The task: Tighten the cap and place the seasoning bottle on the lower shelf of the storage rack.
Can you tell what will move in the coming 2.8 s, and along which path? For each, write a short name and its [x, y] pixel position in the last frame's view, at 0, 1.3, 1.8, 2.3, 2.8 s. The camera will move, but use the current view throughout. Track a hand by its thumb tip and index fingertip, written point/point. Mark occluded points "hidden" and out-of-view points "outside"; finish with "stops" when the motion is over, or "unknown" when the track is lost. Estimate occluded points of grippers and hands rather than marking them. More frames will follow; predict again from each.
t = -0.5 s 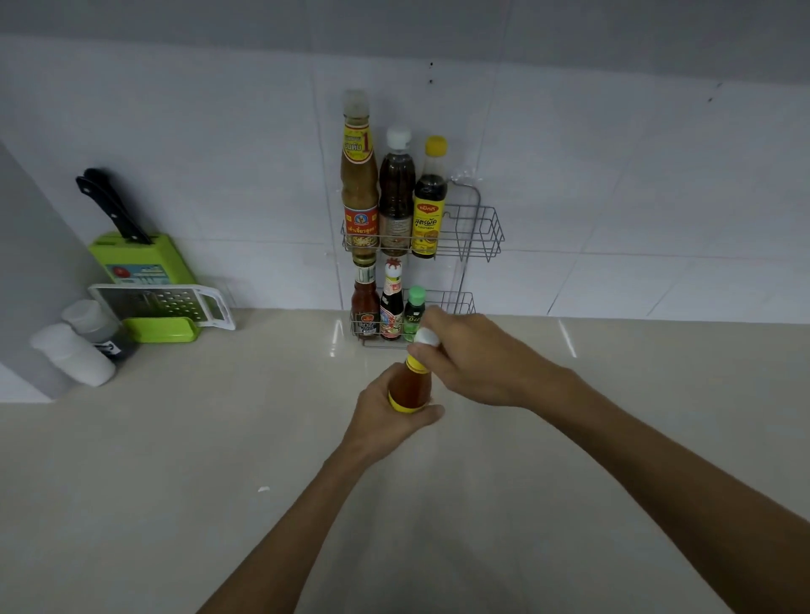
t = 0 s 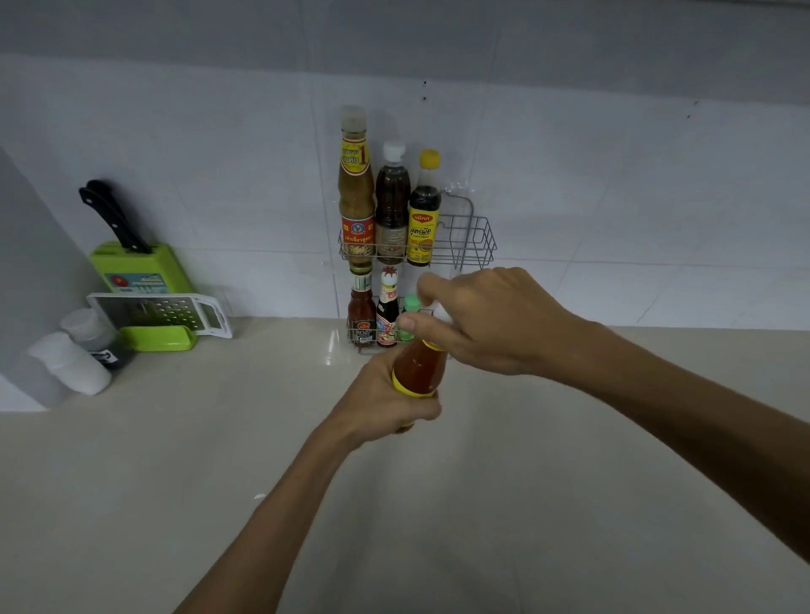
red sauce bottle with yellow label and white cap: [419, 368] [404, 392] [441, 373] [448, 344] [456, 294]
left hand: [442, 411]/[435, 378] [428, 441]/[430, 407] [455, 425]/[453, 384] [450, 386]/[433, 357] [409, 363]/[405, 320]
right hand: [402, 311]/[436, 307] [399, 312]/[424, 321] [438, 282]/[462, 308] [433, 339]/[437, 332] [443, 301]/[456, 285]

